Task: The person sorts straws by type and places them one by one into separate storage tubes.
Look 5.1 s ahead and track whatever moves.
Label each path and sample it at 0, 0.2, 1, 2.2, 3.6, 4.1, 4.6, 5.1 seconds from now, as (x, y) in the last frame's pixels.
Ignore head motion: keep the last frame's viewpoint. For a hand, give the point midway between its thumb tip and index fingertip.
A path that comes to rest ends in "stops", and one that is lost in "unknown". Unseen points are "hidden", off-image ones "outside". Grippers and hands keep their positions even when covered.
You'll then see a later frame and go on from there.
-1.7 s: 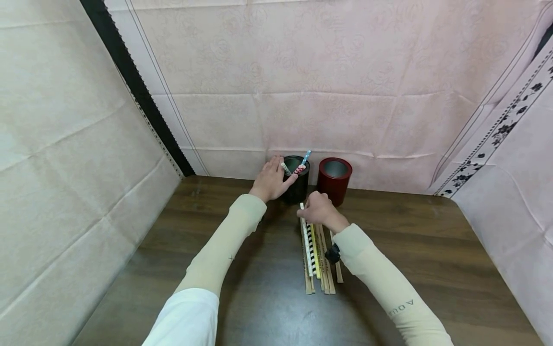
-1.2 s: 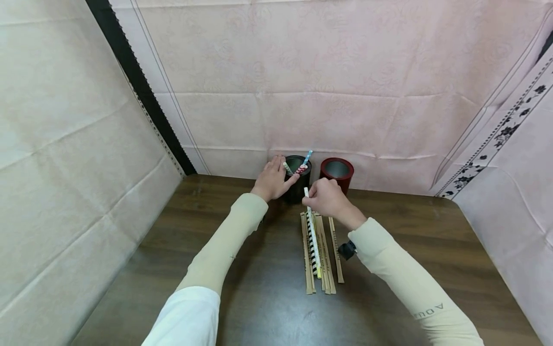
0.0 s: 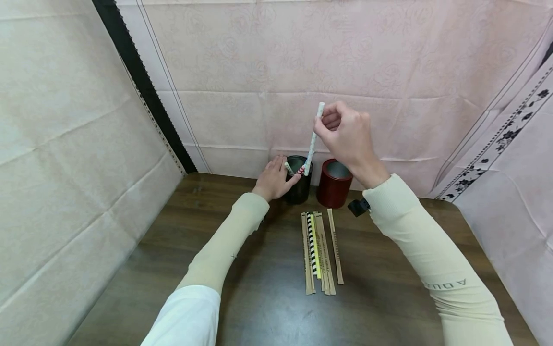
white patterned straw: (314, 138) (311, 137) (300, 166) stops
right hand: (318, 118) (317, 116) (299, 141) (318, 185) (313, 227) (309, 227) (310, 223) (314, 217)

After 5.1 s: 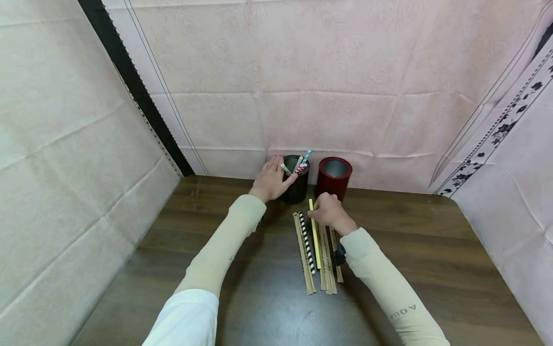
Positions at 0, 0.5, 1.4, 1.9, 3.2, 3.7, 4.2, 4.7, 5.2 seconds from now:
yellow straw: (314, 235) (319, 220) (323, 160) (306, 134) (293, 166) stops
right hand: (312, 216) (314, 197) (323, 139) (311, 118) (288, 139) (297, 141) (304, 157) (310, 187) (306, 211)

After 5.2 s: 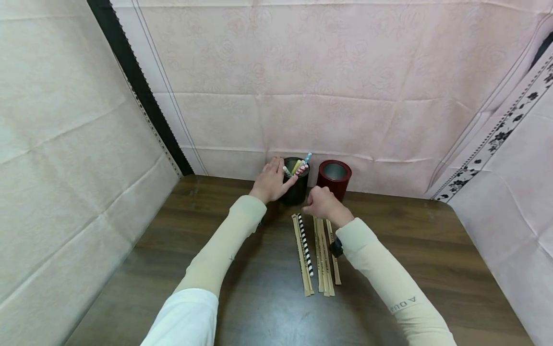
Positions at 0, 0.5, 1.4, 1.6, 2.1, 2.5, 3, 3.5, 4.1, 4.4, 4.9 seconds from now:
black and white striped straw: (305, 245) (305, 245) (309, 243) (310, 243) (310, 236) (310, 224) (309, 191) (299, 155) (294, 152) (294, 154) (287, 167)
right hand: (306, 212) (303, 224) (302, 224) (303, 222) (306, 216) (302, 201) (303, 166) (299, 138) stops

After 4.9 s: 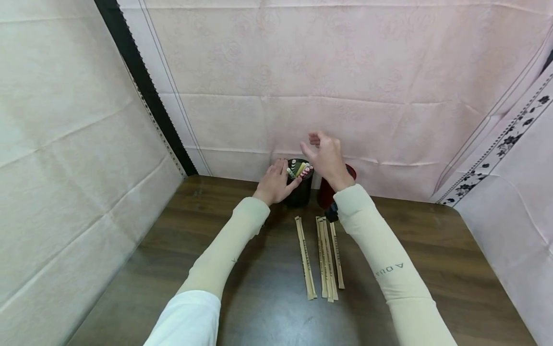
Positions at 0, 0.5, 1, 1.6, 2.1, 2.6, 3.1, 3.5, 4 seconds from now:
right hand: (302, 140) (330, 139) (347, 158) unknown

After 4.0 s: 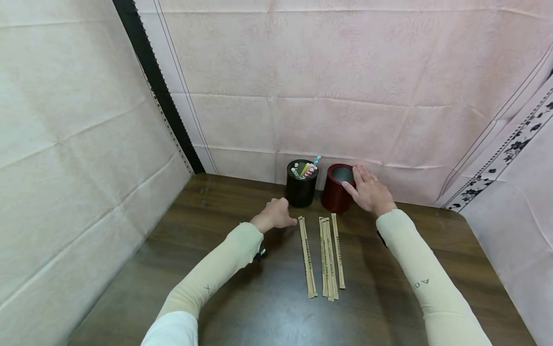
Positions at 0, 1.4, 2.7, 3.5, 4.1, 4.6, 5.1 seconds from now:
brown paper-wrapped straw: (305, 258) (302, 255) (298, 242) (304, 195) (328, 143) (346, 138) (342, 158)
left hand: (288, 220) (299, 228) (300, 214) (309, 171) (326, 120) (343, 117) (339, 139)

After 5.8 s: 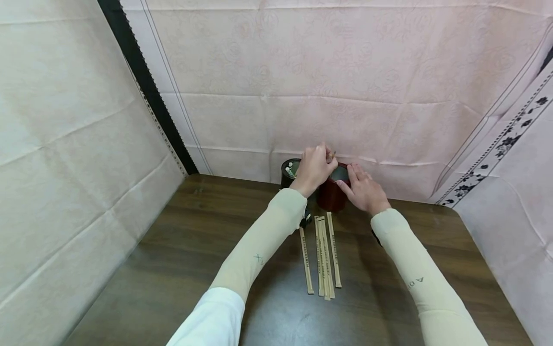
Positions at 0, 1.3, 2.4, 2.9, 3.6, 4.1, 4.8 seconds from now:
brown paper-wrapped straw: (332, 161) (332, 174) stops
brown paper-wrapped straw: (306, 256) (306, 256) (306, 256) (305, 254) (298, 253) (293, 246) (281, 226)
left hand: (330, 156) (311, 168) (299, 225) (299, 226) (299, 225) (294, 220) (282, 201)

